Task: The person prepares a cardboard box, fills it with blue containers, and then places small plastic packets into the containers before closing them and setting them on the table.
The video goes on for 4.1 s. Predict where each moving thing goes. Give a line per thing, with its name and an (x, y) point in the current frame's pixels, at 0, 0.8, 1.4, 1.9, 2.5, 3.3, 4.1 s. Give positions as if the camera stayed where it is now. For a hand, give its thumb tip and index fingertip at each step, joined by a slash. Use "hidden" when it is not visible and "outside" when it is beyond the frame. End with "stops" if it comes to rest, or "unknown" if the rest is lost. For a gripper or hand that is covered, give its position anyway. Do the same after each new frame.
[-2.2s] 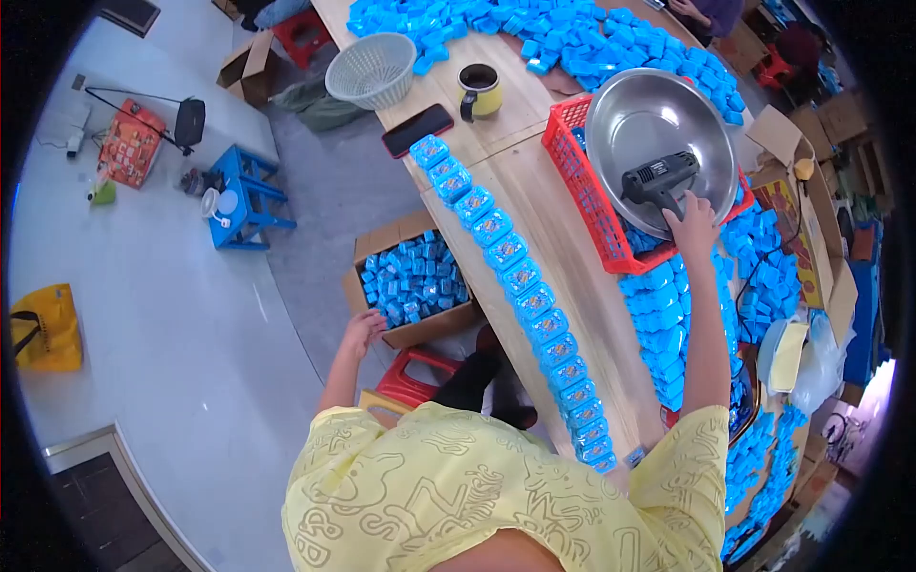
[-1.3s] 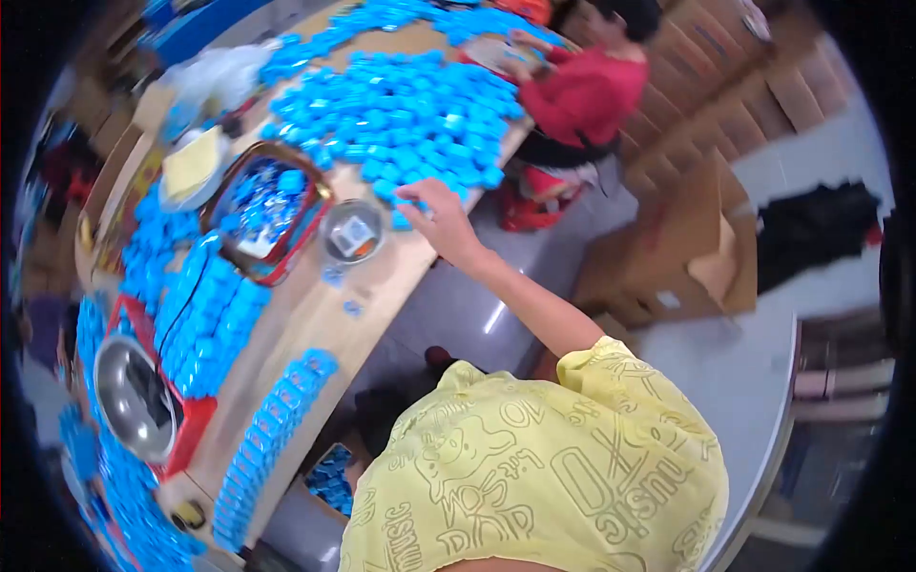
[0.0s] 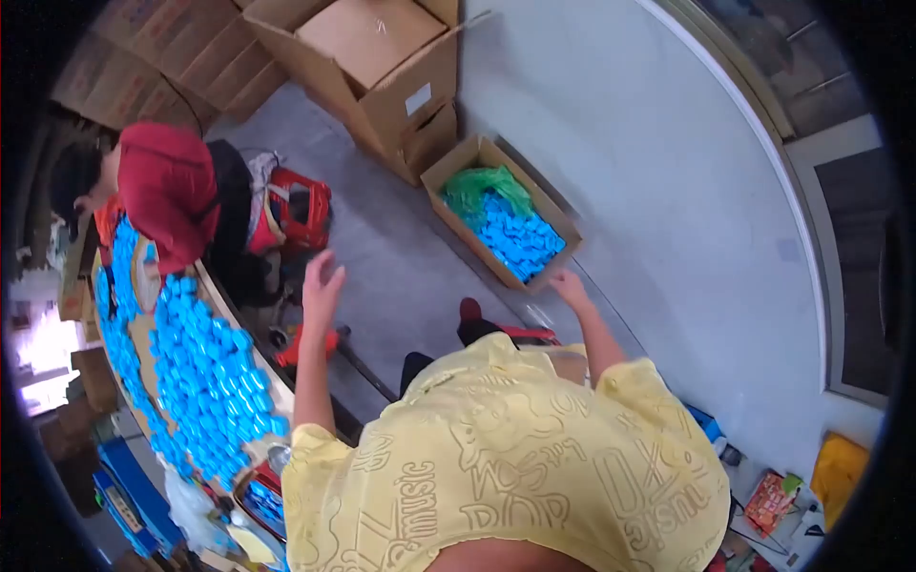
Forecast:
large open cardboard box: (375, 79) (375, 79) (375, 79) (385, 71) (485, 159) (503, 217) (602, 289)
smaller taped cardboard box: (369, 36) (376, 40) outside outside outside (400, 66) (400, 66)
left hand: (341, 271)/(332, 255) (331, 24)/(319, 24) outside unknown
right hand: (549, 282)/(554, 277) (501, 346)/(505, 352) (498, 182)/(494, 194) (406, 61)/(409, 67) (621, 230)/(616, 236) (574, 339)/(593, 331) (575, 535)/(581, 533)

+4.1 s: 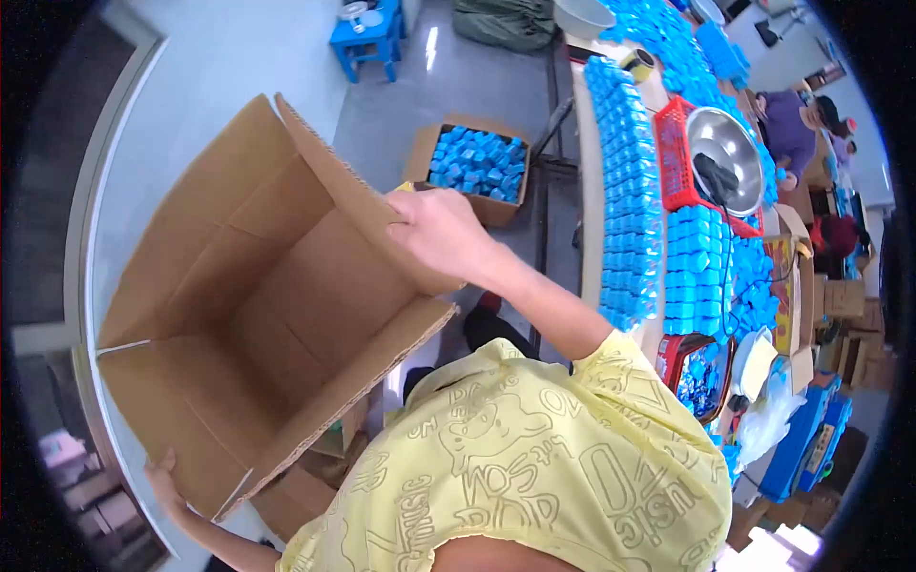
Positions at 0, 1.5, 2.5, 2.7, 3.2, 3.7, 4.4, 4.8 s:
large open cardboard box: (272, 315) outside outside outside outside outside (507, 18) (525, 85)
left hand: (167, 454)/(158, 441) (230, 40)/(223, 41) outside outside outside outside outside (476, 54)/(480, 52)
right hand: (397, 229)/(395, 217) (545, 37)/(551, 38) (518, 18)/(521, 15) (543, 20)/(545, 18) (565, 21)/(566, 21) (532, 25)/(536, 21) (481, 149)/(490, 157) (490, 212)/(502, 219)

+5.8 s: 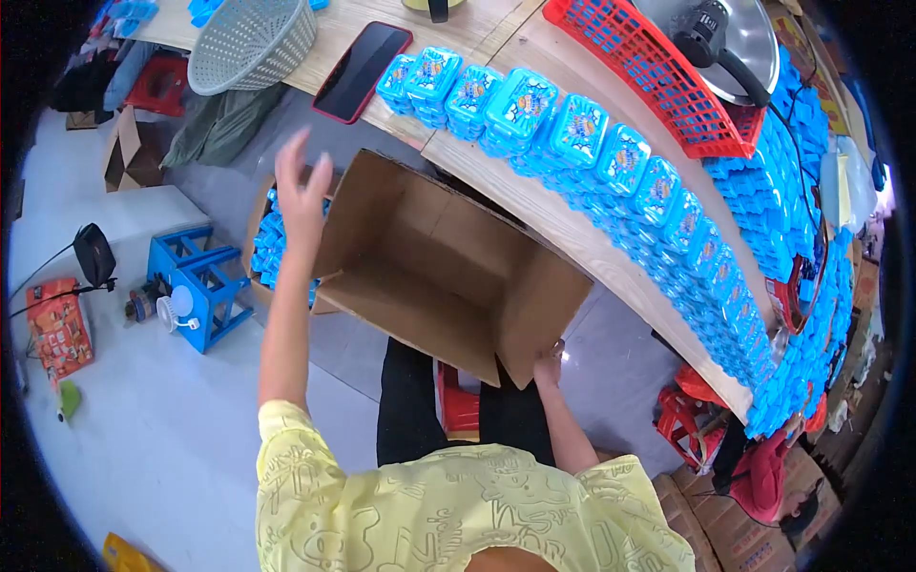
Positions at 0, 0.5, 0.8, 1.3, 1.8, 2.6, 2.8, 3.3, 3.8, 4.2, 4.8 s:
large open cardboard box: (447, 272) (446, 270) (447, 283) (449, 275) (448, 272) (455, 276) (452, 276) (460, 283) (453, 278) (463, 282) (451, 279)
stack of blue containers: (432, 80) (415, 94) (390, 188) (411, 204) hidden hidden hidden hidden hidden hidden hidden
stack of blue containers: (474, 97) (474, 97) (474, 97) (474, 97) (462, 96) (442, 274) (471, 272) hidden hidden hidden hidden
stack of blue containers: (521, 110) (521, 110) (521, 110) (521, 110) (521, 110) (542, 195) (514, 187) (514, 146) hidden hidden hidden
two stacks of blue containers: (598, 149) (598, 149) (598, 149) (598, 149) (598, 149) (598, 149) (598, 149) (618, 177) (517, 299) hidden hidden
left hand: (324, 159)/(308, 135) (445, 65)/(442, 77) (400, 201)/(405, 179) (439, 85)/(444, 72) (432, 50)/(455, 68) (462, 199)/(470, 212) (444, 116)/(457, 128) (584, 157)/(591, 155) (522, 236)/(529, 237) (557, 68)/(560, 35) (459, 274)/(474, 248)
right hand: (537, 347)/(555, 342) (550, 334)/(575, 332) (561, 328)/(575, 332) stops

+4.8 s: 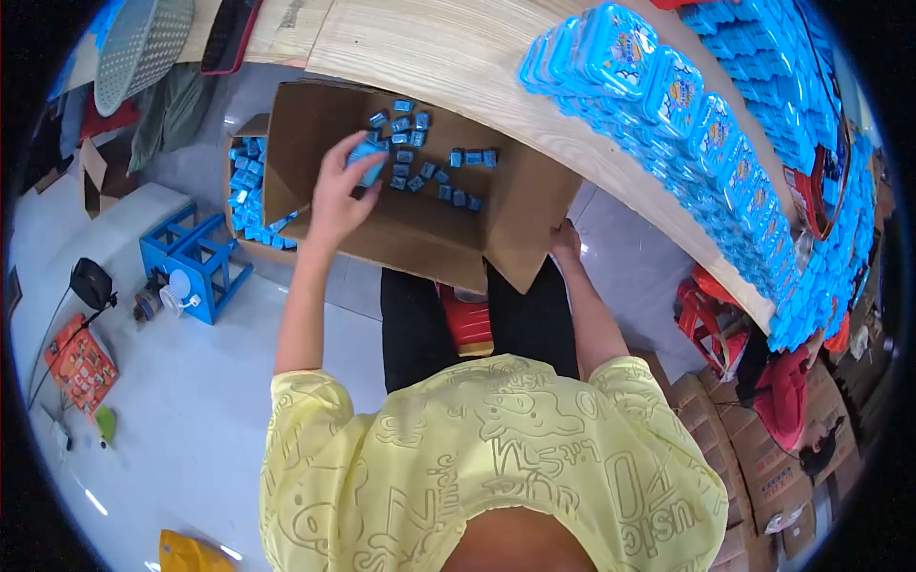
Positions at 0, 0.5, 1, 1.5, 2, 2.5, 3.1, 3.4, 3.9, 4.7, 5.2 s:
large open cardboard box: (422, 186) (411, 180) (417, 176) (417, 176) (417, 176) (416, 182) (439, 205) stops
yellow stool with brown seat pad: hidden hidden (462, 382) (504, 377) (512, 385) (508, 370) (529, 344) (545, 342) (600, 320) stops
red plastic stool: (467, 317) (467, 317) (467, 317) (467, 317) (467, 317) (467, 317) (467, 317) (467, 317) (559, 284) (539, 288) hidden
left hand: (382, 182)/(387, 150) (354, 248)/(326, 239) (451, 357)/(424, 350) (454, 358)/(438, 359) (473, 350)/(448, 360) (513, 330)/(473, 334) (482, 311)/(445, 307) (507, 316)/(467, 306) (551, 311)/(542, 282) (562, 286)/(551, 262) (600, 265)/(589, 248)
right hand: (551, 224)/(560, 222) (540, 231)/(556, 225) (620, 253)/(622, 238) (657, 278)/(656, 267) (643, 274)/(642, 264) (536, 215)/(534, 210) (595, 229)/(590, 210) (628, 244)/(624, 229) (685, 277)/(686, 267) (699, 263)/(704, 250) (707, 256)/(709, 244)

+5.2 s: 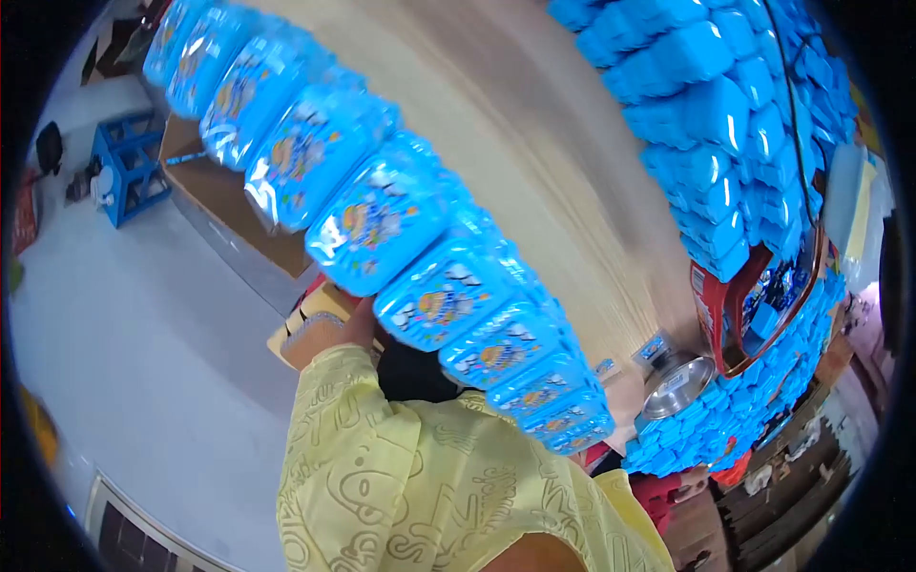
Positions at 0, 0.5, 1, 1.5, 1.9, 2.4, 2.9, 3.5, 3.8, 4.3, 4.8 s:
long row of stacked blue containers: (408, 250) (408, 250) (408, 250) (408, 250) (440, 215) (442, 174) (382, 95) (471, 50) (456, 52) (420, 42) (395, 26)
left hand: (424, 306)/(424, 285) (448, 261)/(455, 250) (399, 211)/(416, 204) (186, 184)/(205, 159) (171, 50)/outside (180, 43)/(254, 5) (127, 92)/(172, 42) (111, 133)/(147, 96) (87, 75)/(136, 37) (197, 6)/outside (113, 85)/(165, 65)
right hand: (560, 343)/(568, 331) (558, 359)/(566, 351) (507, 332)/(514, 323) (517, 424)/(536, 414) (567, 415)/(585, 374) (578, 415)/(601, 374) (589, 353)/(614, 303) unknown

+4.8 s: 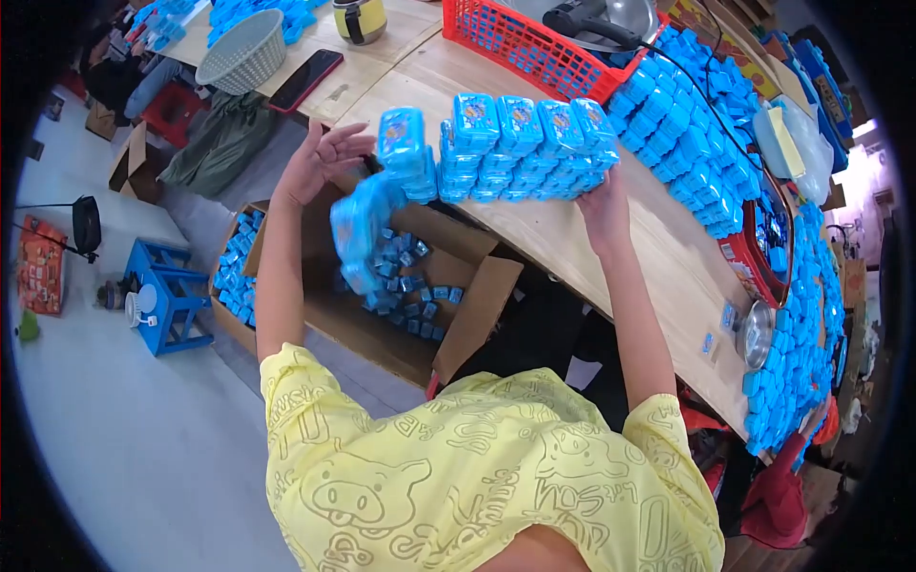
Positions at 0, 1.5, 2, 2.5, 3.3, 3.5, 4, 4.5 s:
large open cardboard box: (389, 289) (389, 289) (382, 276) (377, 263) (345, 247) (361, 249) (382, 263) (382, 263)
long row of stacked blue containers: (508, 150) (404, 276) stops
small clear plastic packet with blue label: (708, 343) (708, 343) (708, 343) (708, 343) (708, 343) (699, 338) (672, 324) (663, 308)
left hand: (316, 119)/(371, 129) (387, 270)/(383, 257) (368, 323)/(353, 319) (353, 315)/(340, 307) (345, 298)/(343, 284) (343, 305)/(324, 301) (497, 265)/(482, 236) (670, 281)/(677, 258)
right hand: (617, 162)/(590, 151) (590, 252)/(593, 232) (601, 289)/(607, 269) (603, 285)/(609, 267) (676, 307)/(688, 294) (702, 344)/(721, 343) (686, 342)/(701, 337) (684, 309)/(693, 303)

